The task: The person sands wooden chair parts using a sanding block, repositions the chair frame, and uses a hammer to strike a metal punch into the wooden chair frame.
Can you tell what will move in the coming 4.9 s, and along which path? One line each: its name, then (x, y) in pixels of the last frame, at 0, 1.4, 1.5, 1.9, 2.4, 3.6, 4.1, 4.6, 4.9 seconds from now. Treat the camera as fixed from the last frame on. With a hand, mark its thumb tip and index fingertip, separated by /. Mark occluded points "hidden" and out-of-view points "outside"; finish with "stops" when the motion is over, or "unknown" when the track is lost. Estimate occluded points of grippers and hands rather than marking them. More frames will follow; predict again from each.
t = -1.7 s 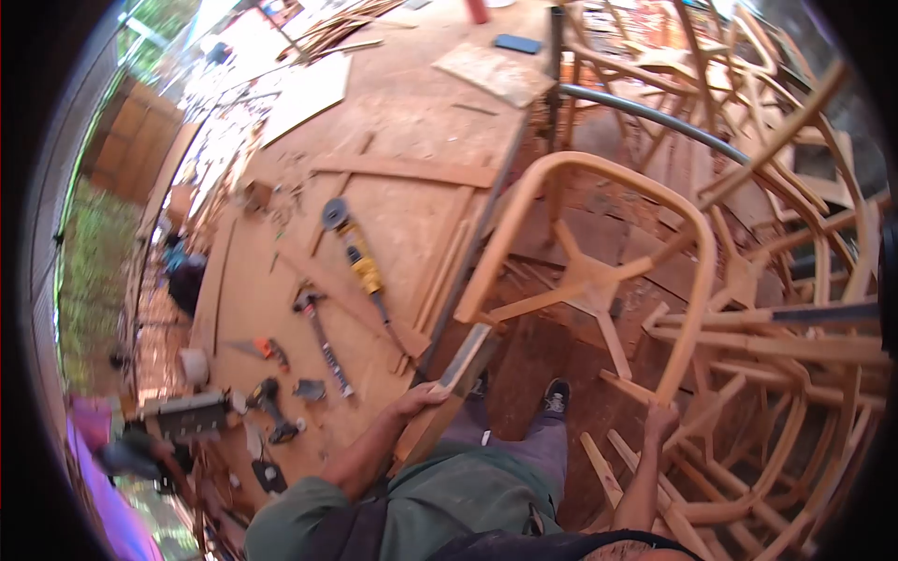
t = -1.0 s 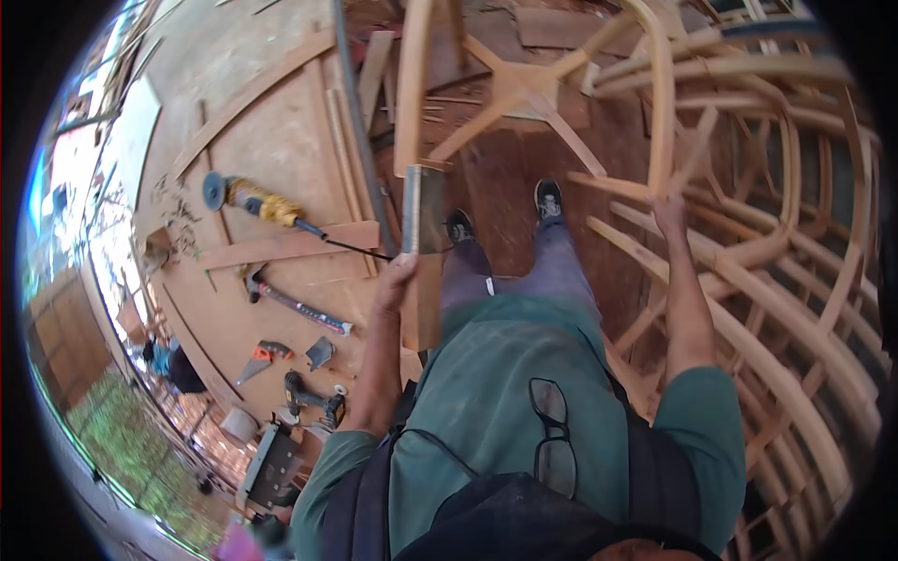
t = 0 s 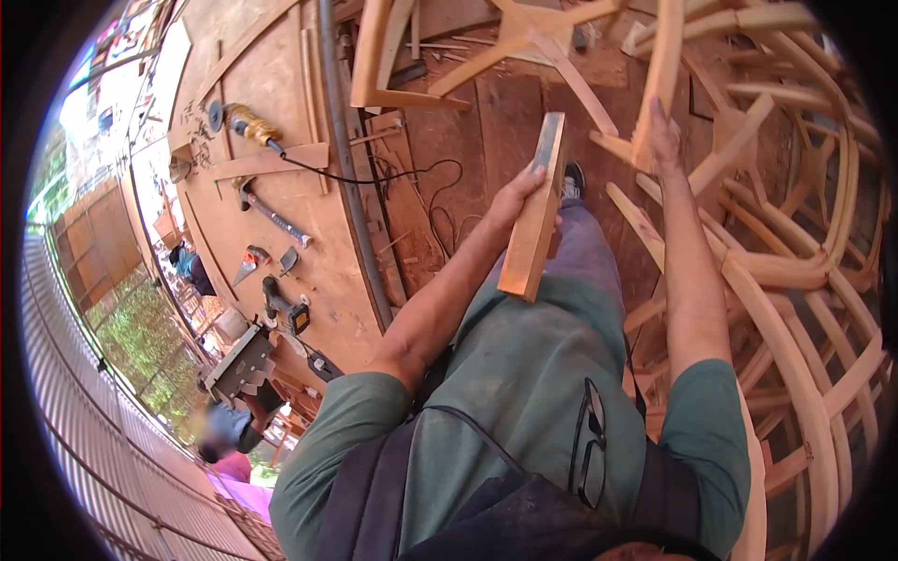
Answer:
wooden sanding block with gray sandpaper: (537, 208) (469, 242) (468, 241) (469, 238) (472, 242) (557, 279) (550, 286) (544, 265) (551, 271)
wooden chair frame with curved rail: (533, 31) (533, 79) (534, 78) (537, 70) (528, 71) (634, 188) (626, 191) stops
left hand: (537, 167)/(552, 177) (464, 210)/(477, 207) (463, 207)/(473, 200) (471, 212)/(474, 192) (471, 216)/(476, 193) (565, 250)/(552, 218) (566, 262)/(552, 226) (557, 242)/(547, 211) (569, 256)/(557, 218)
right hand: (652, 100)/(642, 110) (607, 214)/(605, 214) (605, 220)/(603, 220) (619, 205)/(613, 206) (622, 185)/(634, 198) (627, 188)/(632, 189) (629, 189)/(632, 188) (627, 188)/(632, 195) (631, 187)/(637, 189)

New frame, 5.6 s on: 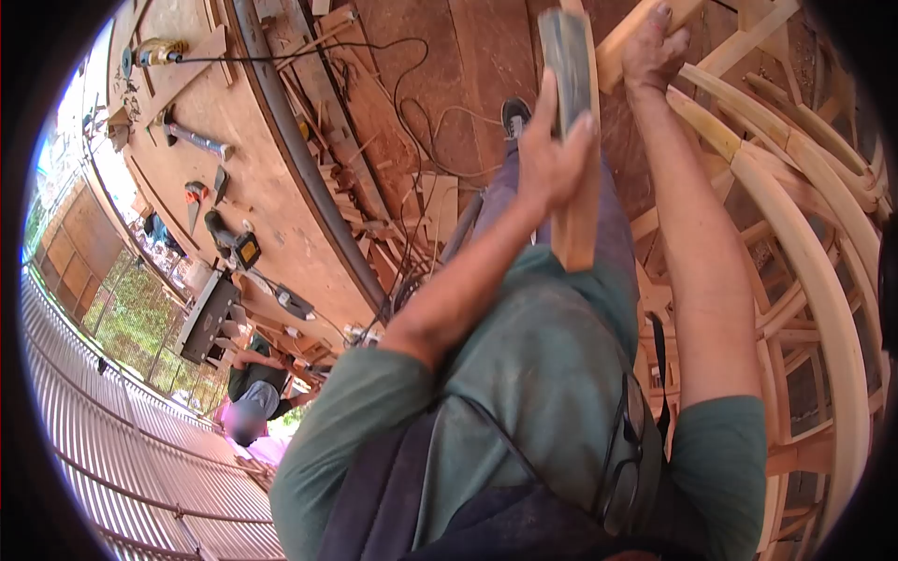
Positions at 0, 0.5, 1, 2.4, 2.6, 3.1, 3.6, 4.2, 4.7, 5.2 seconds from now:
wooden sanding block with gray sandpaper: (577, 140) (572, 101) (588, 142) (565, 137) (560, 95) (559, 135) (564, 101) (543, 113) (440, 186) (563, 106)
wooden chair frame with curved rail: (638, 31) (637, 29) (644, 22) (647, 14) (651, 12) (649, 15) (619, 43) outside outside outside
left hand: (587, 98)/(541, 51) (573, 68)/(544, 48) (580, 94)/(537, 64) (567, 87)/(537, 52) (578, 56)/(551, 31) (577, 86)/(546, 44) (579, 50)/(550, 25) (549, 80)/(536, 57) (441, 153)/(443, 129) (573, 142)/(571, 84)
right hand: (660, 6)/(663, 19) (661, 7)/(663, 21) (662, 5)/(663, 22) (661, 1)/(666, 26) (660, 1)/(666, 28) (664, 7)/(661, 23) (659, 12)/(666, 22) (660, 5)/(660, 18) (579, 124)/(594, 108) (651, 49)/(625, 41)

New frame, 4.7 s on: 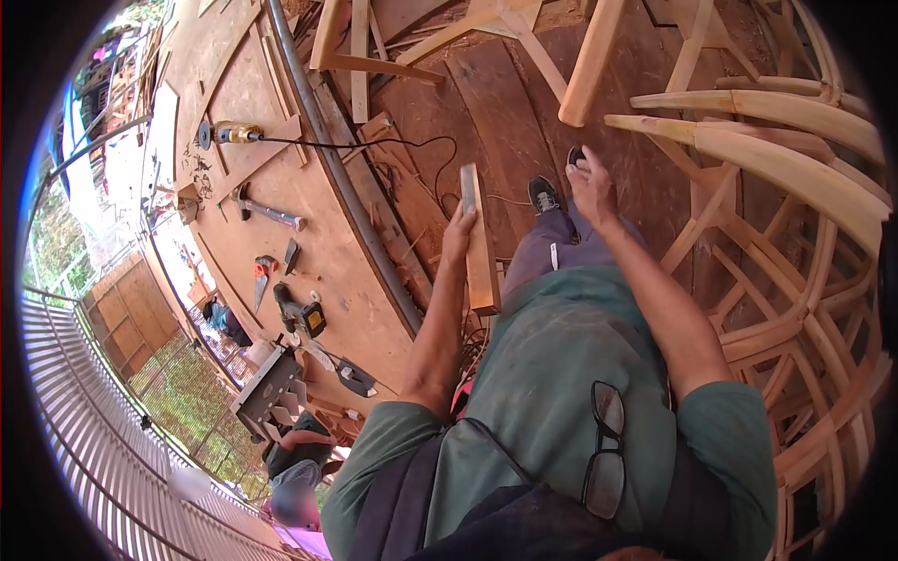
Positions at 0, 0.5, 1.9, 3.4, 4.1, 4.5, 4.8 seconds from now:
wooden sanding block with gray sandpaper: (480, 238) (549, 143) (568, 77) (575, 87) (567, 92) (555, 113) (572, 113)
wooden chair frame with curved rail: (502, 11) outside (509, 21) (474, 48) (472, 53) (471, 57) (483, 52)
left hand: (476, 209)/(476, 193) (565, 169)/(548, 125) (574, 96)/(563, 56) (581, 122)/(581, 83) (581, 103)/(565, 74) (572, 112)/(562, 73) (573, 139)/(576, 102)
right hand: (571, 160)/(581, 147) (601, 84)/(585, 86) (600, 93)/(577, 87) (579, 106)/(572, 92) (581, 104)/(573, 94) (586, 107)/(573, 100) (578, 116)/(570, 106)

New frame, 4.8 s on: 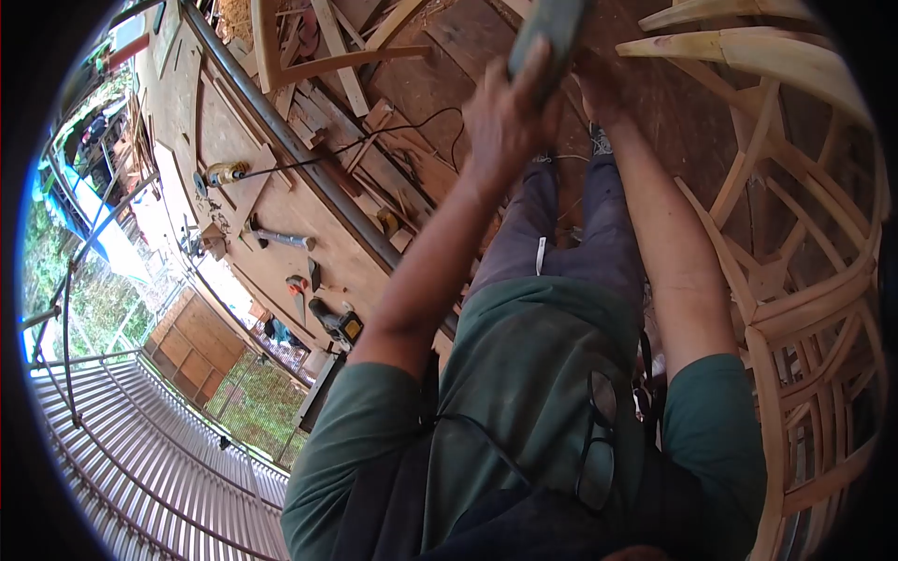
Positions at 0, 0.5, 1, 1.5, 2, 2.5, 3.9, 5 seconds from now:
wooden sanding block with gray sandpaper: (544, 49) (542, 129) (616, 155) (580, 129) (573, 111) (558, 138) (577, 124) (586, 111)
wooden chair frame with curved rail: (400, 14) (336, 33) (336, 33) (529, 27) (493, 30) (485, 34) (532, 46) (542, 46)
left hand: (559, 82)/(543, 33) (534, 106)/(537, 77) (547, 13)/(536, 34) outside outside outside outside outside
right hand: (567, 51)/(555, 42) (622, 69)/(602, 60) (634, 107)/(615, 100) (589, 68)/(605, 65) (575, 31)/(619, 30) (557, 51)/(610, 40) (583, 40)/(592, 34) (585, 33)/(580, 30)

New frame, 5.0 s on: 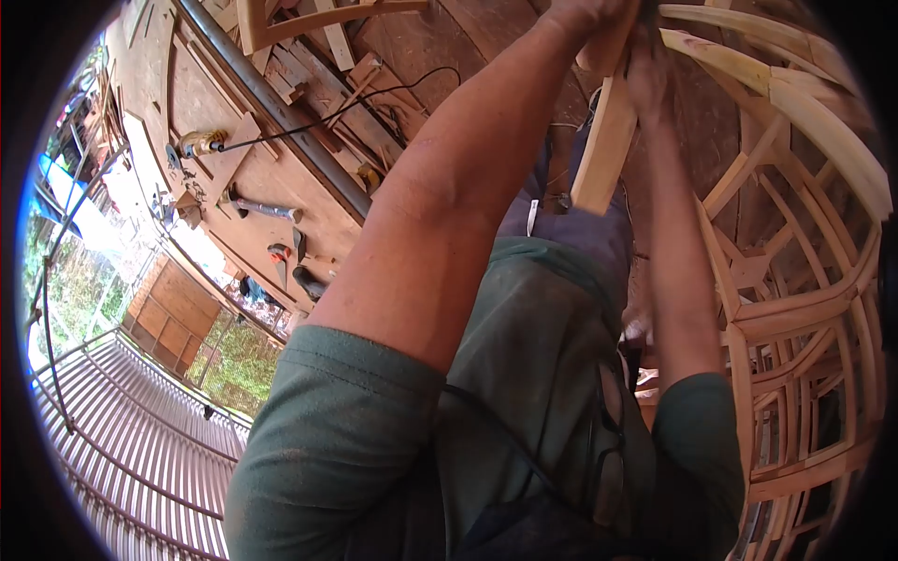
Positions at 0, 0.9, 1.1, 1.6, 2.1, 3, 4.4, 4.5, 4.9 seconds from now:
wooden sanding block with gray sandpaper: (617, 109) (603, 155) (611, 113) (612, 97) (611, 146) (600, 111) (622, 190) (609, 193) (434, 149)
wooden chair frame with curved rail: (603, 49) (601, 54) (603, 50) (604, 49) (603, 48) (605, 50) outside stops
left hand: outside outside outside outside outside outside (587, 47)/(572, 53) (560, 127)/(571, 146) (359, 124)/(470, 126)
right hand: (635, 33)/(625, 23) (632, 67)/(630, 57) (633, 36)/(630, 35) (631, 37)/(630, 33) (637, 66)/(643, 50) (652, 63)/(652, 57) (663, 148)/(634, 133) (653, 160)/(618, 129) (402, 78)/(427, 29)

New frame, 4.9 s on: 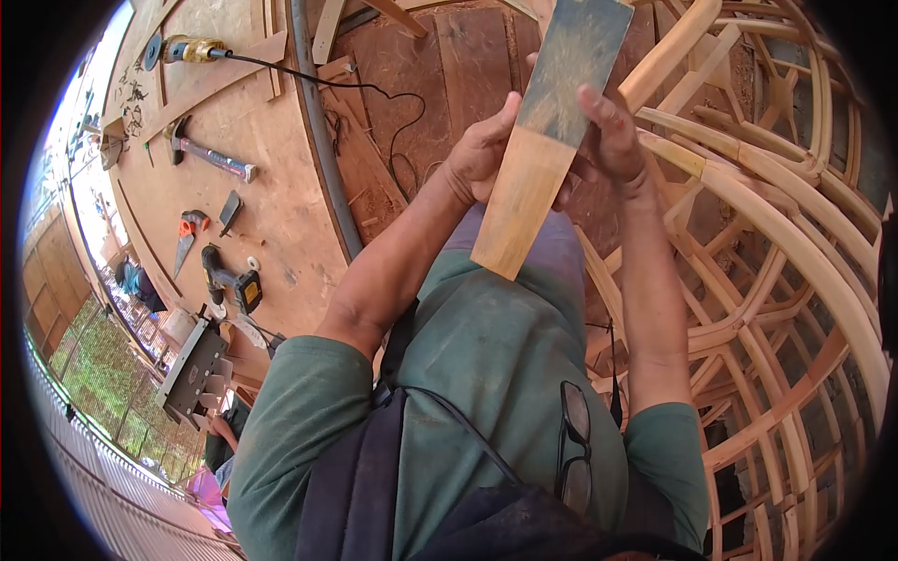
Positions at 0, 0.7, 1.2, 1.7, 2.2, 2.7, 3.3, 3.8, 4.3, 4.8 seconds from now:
wooden sanding block with gray sandpaper: (550, 133) (623, 191) (608, 165) (623, 181) (611, 162) (611, 170) (583, 142) (556, 122) (493, 153) (609, 124)
wooden chair frame with curved rail: (666, 53) (657, 65) (662, 57) (653, 62) (656, 61) (662, 56) (655, 62) (618, 103) (634, 106) (531, 20)
left hand: (497, 86)/(583, 131) (598, 141)/(614, 153) (587, 129)/(600, 138) (596, 135)/(602, 136) (583, 130)/(583, 131) (590, 135)/(585, 131) (589, 118)/(568, 106) (555, 93)/(548, 90) (495, 122)/(500, 128) (572, 161)/(603, 117)
right hand: (600, 84)/(574, 61) (634, 51)/(675, 67) (633, 51)/(677, 68) (633, 54)/(672, 70) (632, 54)/(673, 68) (633, 53)/(670, 66) (635, 52)/(671, 63) (638, 46)/(672, 65) (616, 127)/(622, 112) (572, 129)/(588, 110)

